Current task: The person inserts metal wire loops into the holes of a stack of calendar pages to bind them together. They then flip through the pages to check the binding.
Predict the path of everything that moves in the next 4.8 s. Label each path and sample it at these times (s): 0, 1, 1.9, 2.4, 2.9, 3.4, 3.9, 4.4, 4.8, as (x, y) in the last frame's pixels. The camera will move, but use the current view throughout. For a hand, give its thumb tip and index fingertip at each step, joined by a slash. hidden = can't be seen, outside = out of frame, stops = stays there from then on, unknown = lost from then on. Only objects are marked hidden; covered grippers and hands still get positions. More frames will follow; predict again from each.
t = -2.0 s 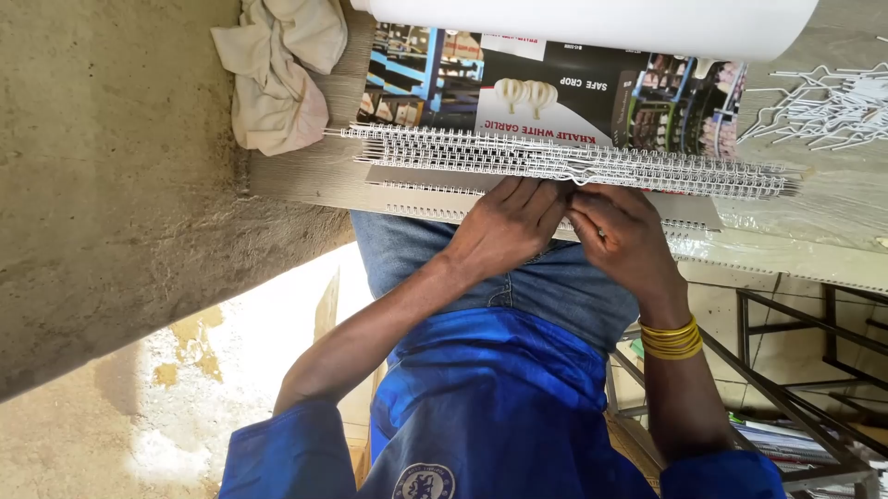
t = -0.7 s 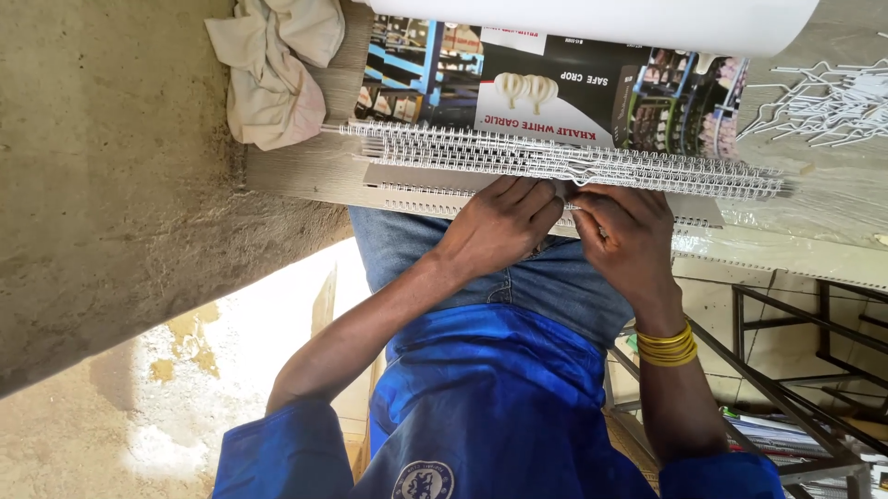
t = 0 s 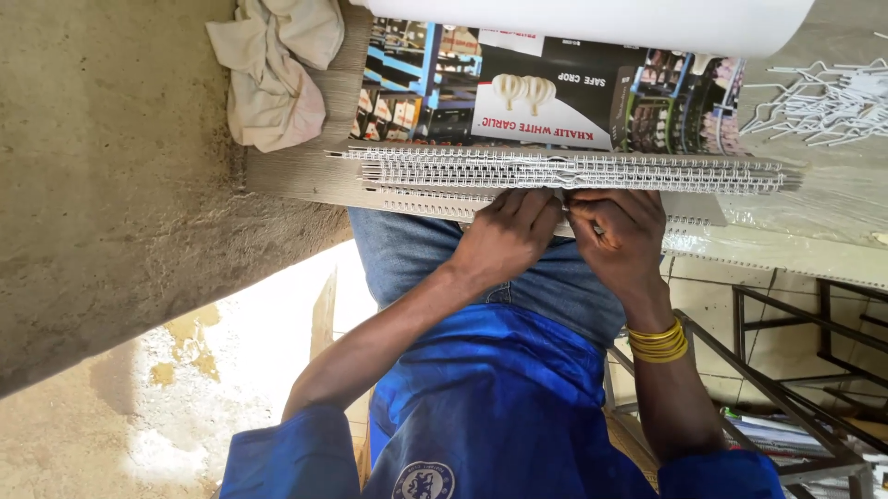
stack of wire-bound calendars: (552, 152) (552, 154) (577, 92) (577, 96) (573, 95) (571, 95) (570, 97) (578, 81) (550, 139)
white wire hanger hook: hidden hidden hidden hidden (831, 153) (830, 151) (819, 184) (802, 233) (583, 216)
left hand: (547, 207)/(553, 206) (552, 249)/(546, 252) (561, 157)/(566, 139) (560, 163)/(564, 142) (560, 162)/(562, 141) (561, 159)/(564, 141) (560, 163)/(565, 141) (551, 160)/(572, 121) (511, 223)/(508, 205)
right hand: (571, 200)/(571, 207) (586, 203)/(586, 205) (883, 162)/outside (865, 151)/(864, 140) (843, 152)/(841, 150) (866, 155)/(868, 145) (835, 156)/(857, 142) (857, 228)/(836, 239) (607, 228)/(593, 205)

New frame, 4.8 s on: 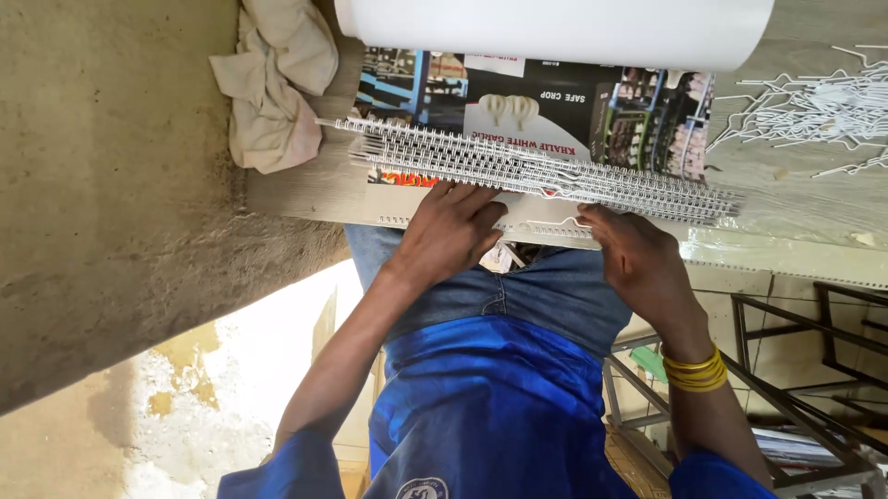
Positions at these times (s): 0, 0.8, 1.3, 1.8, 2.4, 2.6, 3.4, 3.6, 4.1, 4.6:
white wire hanger hook: (569, 220) (557, 223) (561, 225) (545, 219) (532, 219) (524, 217) (537, 216) (535, 218) (540, 220) (545, 215)
left hand: (501, 231)/(498, 213) (497, 215)/(504, 216) (504, 209)/(507, 219) (503, 198)/(505, 209) (481, 201)/(479, 212) (483, 201)/(482, 210) (530, 216)/(531, 219) (530, 213)/(535, 216) (524, 214)/(533, 212) (529, 207)/(536, 209)
right hand: (592, 232)/(577, 210) (589, 224)/(590, 225) (584, 229)/(588, 230) (566, 224)/(566, 224) (556, 225)/(552, 226) (544, 227)/(540, 226) (550, 219)/(555, 213) (549, 214)/(553, 220) (556, 211)/(556, 224) (556, 212)/(558, 220)

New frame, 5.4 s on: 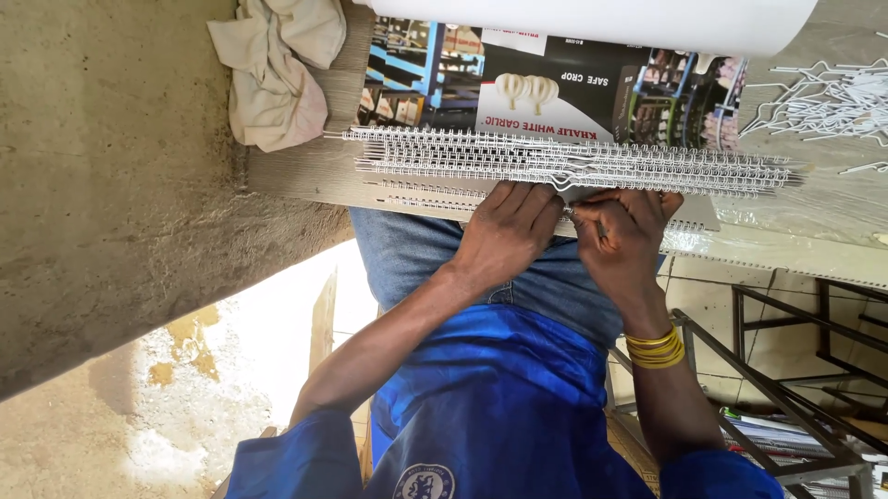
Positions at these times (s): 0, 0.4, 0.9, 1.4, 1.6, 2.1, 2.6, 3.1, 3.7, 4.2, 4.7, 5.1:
stack of wire-bound calendars: (555, 144) (557, 140) (560, 139) (559, 140) (558, 141) (559, 145) (563, 134) (587, 69) (585, 69) (577, 73) (561, 123) (557, 144)
white wire hanger hook: (562, 209) (563, 210) (564, 205) (572, 203) (579, 204) (575, 213) (559, 190) hidden hidden hidden hidden hidden
white wire hanger hook: hidden hidden hidden hidden hidden hidden hidden hidden hidden outside (596, 192) (591, 211)
left hand: (551, 200)/(554, 204) (554, 201)/(551, 204) (552, 203)/(555, 201) (558, 194)/(559, 208) (561, 194)/(556, 210) (557, 202)/(550, 222) (560, 223)/(560, 233) (546, 131)/(594, 111) (565, 131)/(579, 109) (556, 150)/(572, 115) (505, 222)/(517, 191) (509, 198)/(520, 196)
right hand: (578, 201)/(576, 207) (575, 201)/(581, 206) (577, 206)/(584, 204) (585, 200)/(592, 200) (597, 196)/(598, 201) (587, 210)/(589, 212) (600, 179)/(611, 182) (785, 145)/(775, 159) (788, 164)/(787, 168) (865, 189)/(867, 186) (615, 199)/(620, 198) (606, 220)/(609, 220)

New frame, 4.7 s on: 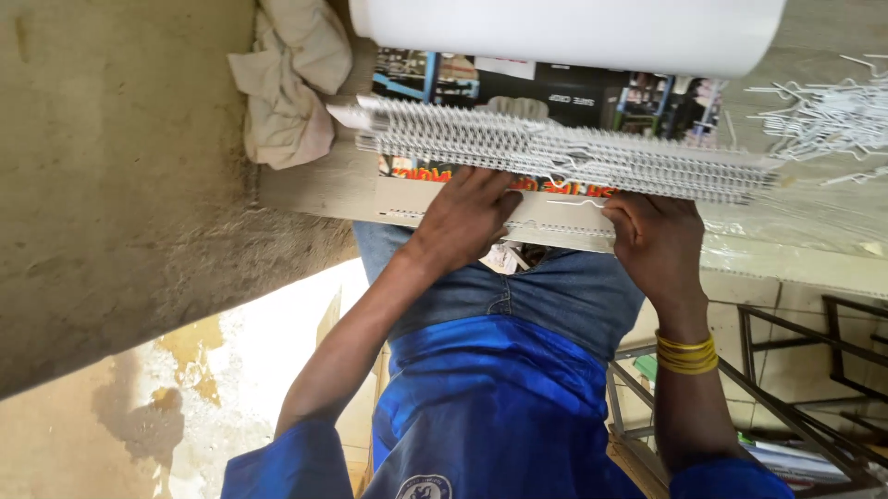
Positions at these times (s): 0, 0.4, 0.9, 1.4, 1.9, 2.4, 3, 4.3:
stack of wire-bound calendars: (552, 139) (548, 157) (544, 162) (544, 160) (546, 156) (549, 156) (551, 153) (551, 145)
white wire hanger hook: (587, 202) (582, 219) (556, 222) (534, 214) (524, 210) (554, 214) (555, 211) (560, 202)
left hand: (501, 233)/(513, 203) (505, 208)/(515, 207) (513, 213)/(511, 217) (497, 205)/(495, 216) (502, 198)/(503, 207) (534, 213)/(550, 214) (529, 211)/(543, 212) (533, 198)/(546, 200)
right hand: (605, 208)/(610, 207) (597, 227)/(599, 227) (571, 231)/(570, 237) (550, 217)/(543, 217) (539, 228)/(552, 212) (554, 211)/(562, 207) (563, 210)/(564, 203) (574, 190)/(578, 202)

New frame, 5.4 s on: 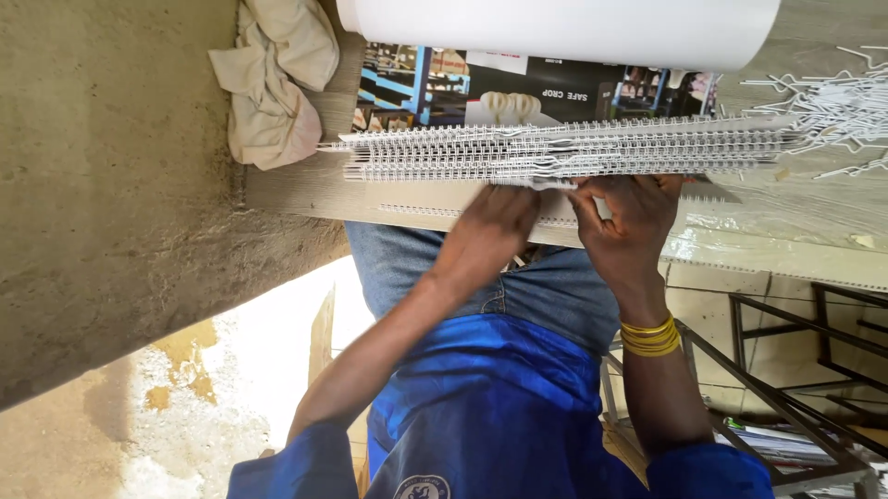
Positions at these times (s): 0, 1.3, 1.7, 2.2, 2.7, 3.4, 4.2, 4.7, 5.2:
stack of wire-bound calendars: (547, 141) (559, 92) (561, 96) (557, 100) (534, 155) (537, 155) stops
white wire hanger hook: hidden hidden hidden (586, 202) (570, 209) (562, 217) (529, 211) (513, 206) (529, 209)
left hand: (527, 206)/(531, 215) (528, 159)/(558, 141) (527, 160)/(559, 142) (520, 206)/(543, 176) (495, 207)/(508, 203) (504, 205)/(504, 214) (497, 201)/(496, 213) (486, 203)/(485, 212) (517, 204)/(522, 203)
right hand: (568, 179)/(582, 192) (744, 178)/(752, 193) (766, 175)/(766, 197) (613, 211)/(612, 208) (588, 218)/(589, 222) (586, 224)/(583, 230) (542, 214)/(538, 217) (538, 213)/(535, 215) (542, 212)/(544, 209)

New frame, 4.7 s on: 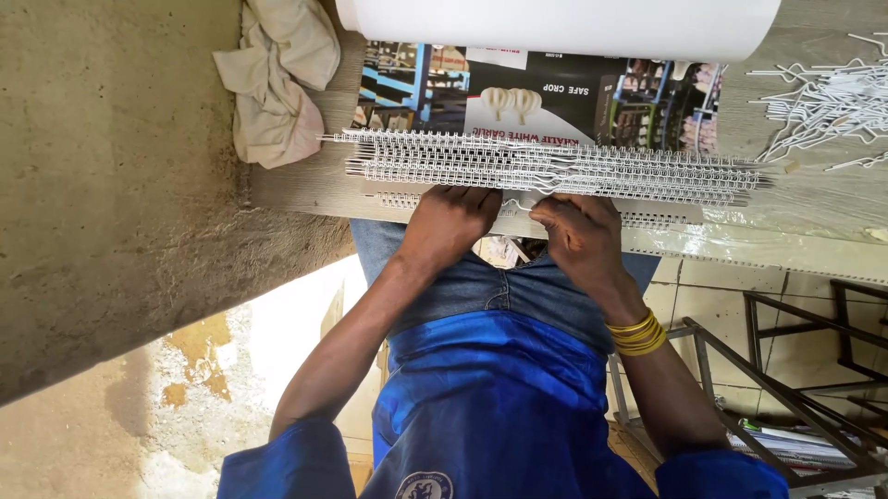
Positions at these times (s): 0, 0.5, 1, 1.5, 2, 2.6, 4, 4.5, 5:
white wire hanger hook: (513, 204) (529, 207) (544, 208) (546, 207) (547, 204) (547, 201) (550, 205) (549, 205) (536, 192)
left hand: (487, 201)/(485, 210) (517, 201)/(522, 200) (525, 211)/(539, 204) (526, 208)/(536, 202) (530, 207)/(533, 206) (532, 197)/(533, 204) (529, 198)/(526, 211) (521, 200)/(523, 213) (552, 231)/(550, 239)
right hand: (539, 210)/(535, 213) (543, 210)/(544, 206) (551, 207)/(551, 204) (557, 204)/(553, 205) (559, 202)/(553, 206) (555, 199)/(553, 196) (561, 200)/(560, 199) (561, 201)/(575, 220) (567, 189)/(576, 206)

